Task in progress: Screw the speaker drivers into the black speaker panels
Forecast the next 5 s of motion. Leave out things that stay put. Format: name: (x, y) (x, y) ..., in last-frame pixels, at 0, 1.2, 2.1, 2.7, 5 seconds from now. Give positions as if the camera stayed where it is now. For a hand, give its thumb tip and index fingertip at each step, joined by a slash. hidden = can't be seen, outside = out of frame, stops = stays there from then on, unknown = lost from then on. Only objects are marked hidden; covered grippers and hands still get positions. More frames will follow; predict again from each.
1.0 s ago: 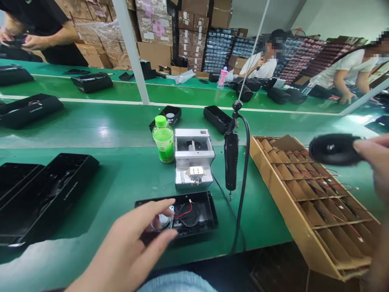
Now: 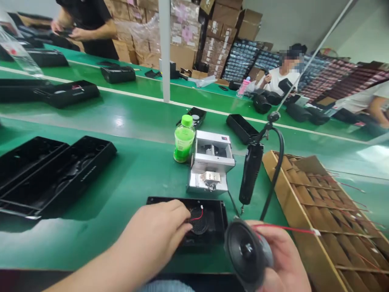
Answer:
round speaker driver with red wire: hidden (177, 226) (174, 224) (173, 222) (172, 216)
left hand: (190, 227)/(192, 228) (170, 215)/(181, 217) (176, 209)/(176, 218) (174, 216)/(178, 216) (205, 245)/(204, 228)

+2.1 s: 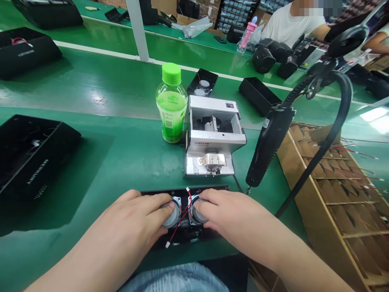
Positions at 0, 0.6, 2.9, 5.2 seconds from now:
left hand: (168, 212)/(171, 215) (168, 216)/(173, 212) (209, 238)/(206, 219) (203, 237)/(208, 219)

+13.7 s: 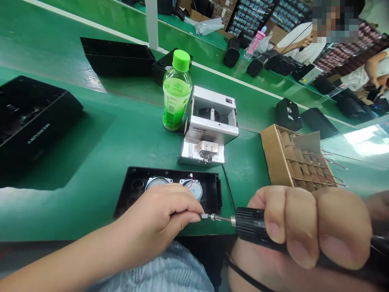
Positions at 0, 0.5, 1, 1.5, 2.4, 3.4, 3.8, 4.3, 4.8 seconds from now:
black electric screwdriver: hidden (311, 229) (298, 221) (272, 211) (264, 243) (371, 214) (352, 210) (347, 161) (269, 104)
empty black speaker panel: (117, 58) (117, 58) (117, 58) (117, 58) (117, 58) (153, 67) (119, 97) (102, 111) (72, 137)
left hand: (195, 209)/(201, 220) (198, 207)/(200, 214) (186, 196)/(197, 189) (188, 196)/(194, 193) (186, 202)/(192, 196) (154, 75)/(147, 64) (135, 97)/(118, 104) unknown

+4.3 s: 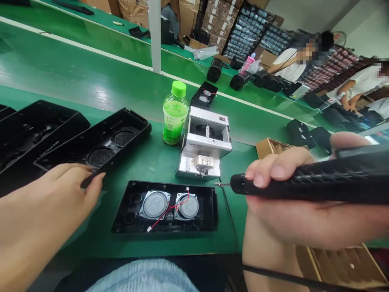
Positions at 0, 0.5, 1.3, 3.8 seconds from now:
black electric screwdriver: (316, 178) (248, 132) (262, 133) (193, 184)
empty black speaker panel: (108, 130) (81, 154) stops
right hand: outside/(320, 139) (295, 117)/(238, 110) (320, 140)/(243, 108) (189, 169)/(179, 198)

